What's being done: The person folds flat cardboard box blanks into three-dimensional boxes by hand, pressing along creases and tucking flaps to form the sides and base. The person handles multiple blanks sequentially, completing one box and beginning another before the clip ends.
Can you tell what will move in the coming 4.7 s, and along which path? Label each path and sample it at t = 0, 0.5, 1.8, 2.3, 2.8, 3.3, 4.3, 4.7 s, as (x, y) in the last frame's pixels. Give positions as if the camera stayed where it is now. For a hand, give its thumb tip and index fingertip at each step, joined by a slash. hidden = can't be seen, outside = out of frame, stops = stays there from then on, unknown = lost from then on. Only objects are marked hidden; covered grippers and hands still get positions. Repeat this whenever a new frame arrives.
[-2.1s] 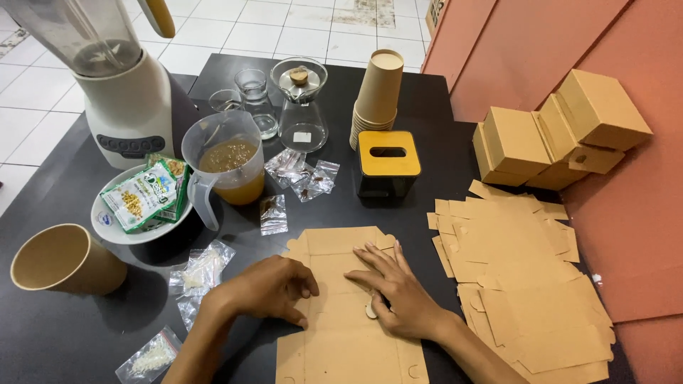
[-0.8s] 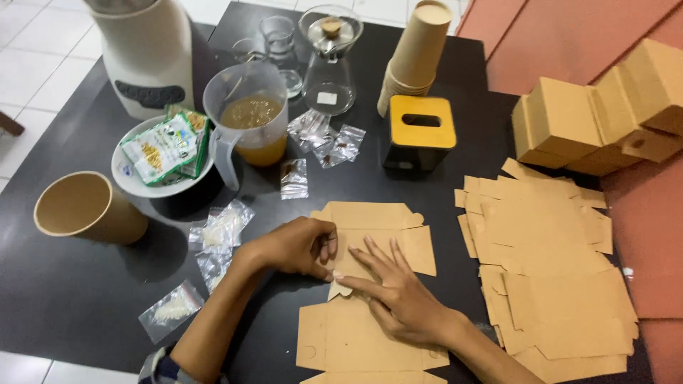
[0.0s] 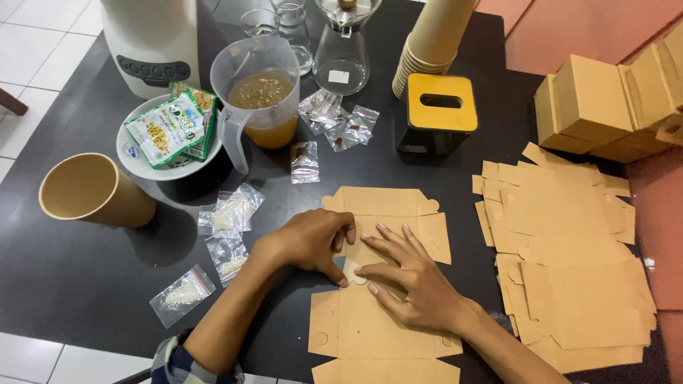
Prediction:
left hand: (343, 289)/(345, 244) (346, 265)/(346, 238) (347, 273)/(351, 239) (348, 275)/(352, 239) (346, 290)/(352, 241) (350, 263)/(349, 239) (339, 281)/(364, 252) (354, 276)/(372, 250)
right hand: (372, 286)/(356, 275) (371, 286)/(357, 275) (372, 285)/(358, 275) (372, 286)/(358, 275) (373, 287)/(358, 276) (394, 272)/(388, 268) (450, 224)/(449, 225) (450, 221)/(443, 215)

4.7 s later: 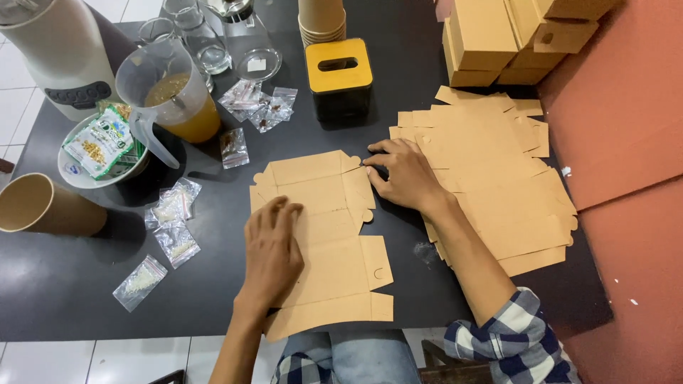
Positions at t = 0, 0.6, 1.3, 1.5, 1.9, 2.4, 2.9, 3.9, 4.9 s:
flat brown cardboard box blank: (320, 237) (321, 238) (329, 145) (326, 192) (309, 206) (310, 212) (307, 215) (300, 207) (303, 208)
left hand: (284, 234)/(299, 209) (284, 203)/(264, 164) (263, 146)/(272, 150) (291, 241)/(294, 242) (305, 285)/(310, 284) (319, 290)/(309, 266) (337, 204)/(334, 180) (333, 231)/(336, 181) (337, 228)/(337, 182)
right hand: (370, 170)/(366, 167) (330, 223)/(347, 238) (337, 192)/(323, 167) (345, 179)/(331, 168) (360, 176)/(349, 176) (371, 179)/(366, 187) (351, 202)/(353, 217) (353, 241)/(337, 160) (352, 243)/(338, 160)

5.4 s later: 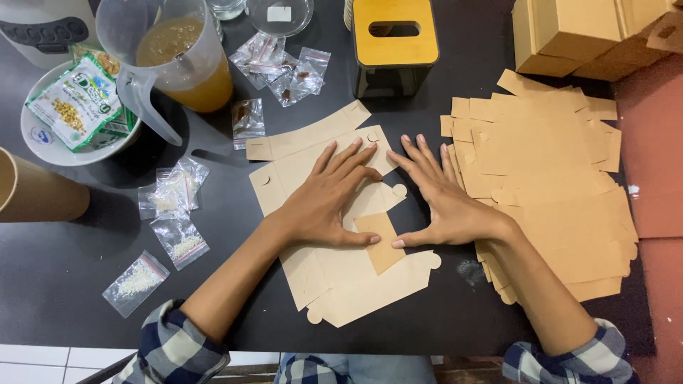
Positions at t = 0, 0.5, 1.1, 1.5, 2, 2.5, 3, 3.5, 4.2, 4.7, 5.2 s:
right hand: (392, 247)/(386, 153) (385, 228)/(393, 148) (392, 260)/(390, 151) (390, 239)/(392, 151) (383, 215)/(391, 150) (393, 259)/(387, 156) (388, 244)/(386, 156) (390, 235)/(387, 156) (395, 262)/(386, 159) (386, 232)/(388, 155) (392, 255)/(383, 161)

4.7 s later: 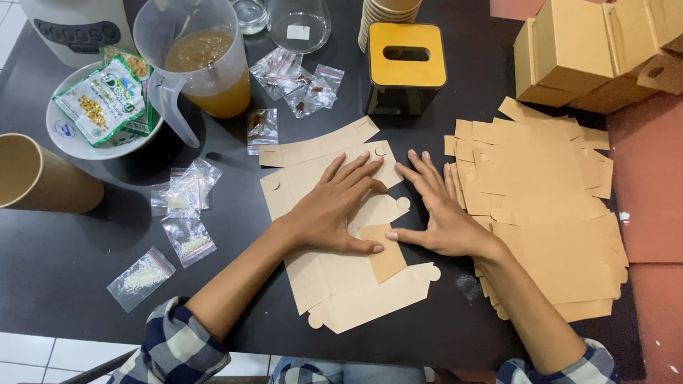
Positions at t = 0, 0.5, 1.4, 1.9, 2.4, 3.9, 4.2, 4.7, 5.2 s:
left hand: (384, 256)/(384, 196) (384, 257)/(384, 196) (305, 295)/(283, 258) (310, 285)/(311, 244) (332, 269)/(329, 227) (334, 259)/(331, 223) (343, 277)/(332, 222) (348, 299)/(335, 224) (332, 256)/(332, 223)
right hand: (388, 242)/(393, 168) (393, 265)/(388, 174) (390, 266)/(345, 224) (388, 250)/(355, 229) (363, 250)/(356, 234) (351, 262)/(344, 218) stops

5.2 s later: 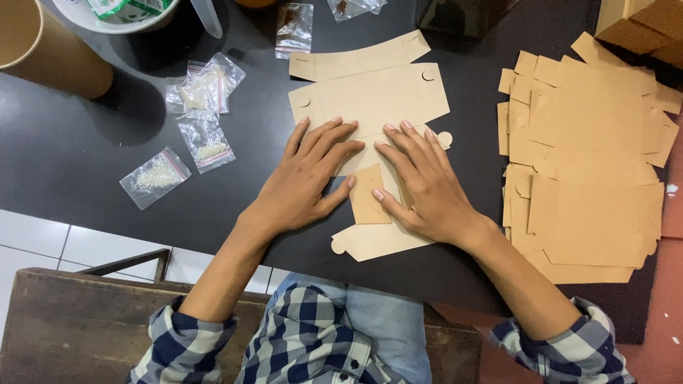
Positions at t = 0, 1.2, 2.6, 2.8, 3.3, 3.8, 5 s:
flat brown cardboard box blank: (376, 146) (376, 147) (377, 148) (377, 148) (379, 148) (379, 147) (408, 198)
left hand: (357, 184)/(362, 149) (363, 209)/(364, 151) (363, 200)/(368, 155) (358, 185)/(367, 156) (362, 196)/(366, 154) (368, 228)/(369, 155) (371, 232)/(362, 226)
right hand: (375, 193)/(375, 145) (375, 193)/(375, 145) (375, 192)/(376, 145) (375, 191)/(375, 144) (375, 192)/(376, 145) (381, 197)/(376, 147) (521, 197)/(464, 180)

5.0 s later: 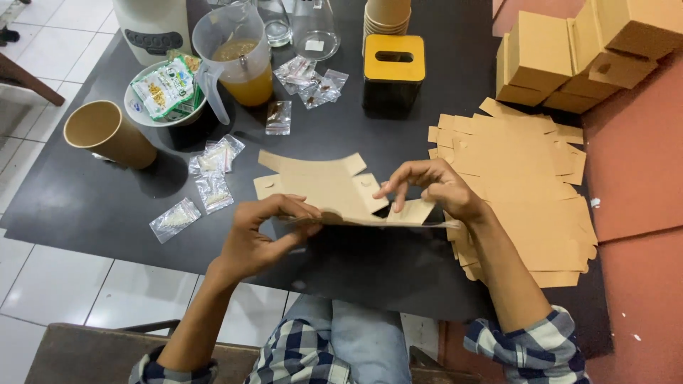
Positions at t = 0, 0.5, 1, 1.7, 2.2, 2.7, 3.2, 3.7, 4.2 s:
flat brown cardboard box blank: (341, 205) (331, 211) (326, 221) stops
left hand: (315, 229)/(306, 223) (280, 184)/(276, 172) (307, 198)/(279, 150) (350, 182)/(353, 159) (350, 183)/(353, 164) (350, 183)/(352, 165) (350, 182)/(352, 164) (348, 181)/(351, 164) (293, 146)/(292, 146)
right hand: (428, 201)/(387, 193) (432, 190)/(406, 191) (397, 160)/(382, 179) (361, 196)/(365, 169) (362, 182)/(377, 144) (358, 209)/(377, 140) (365, 173)/(382, 142) (357, 207)/(378, 139) (359, 183)/(380, 140)

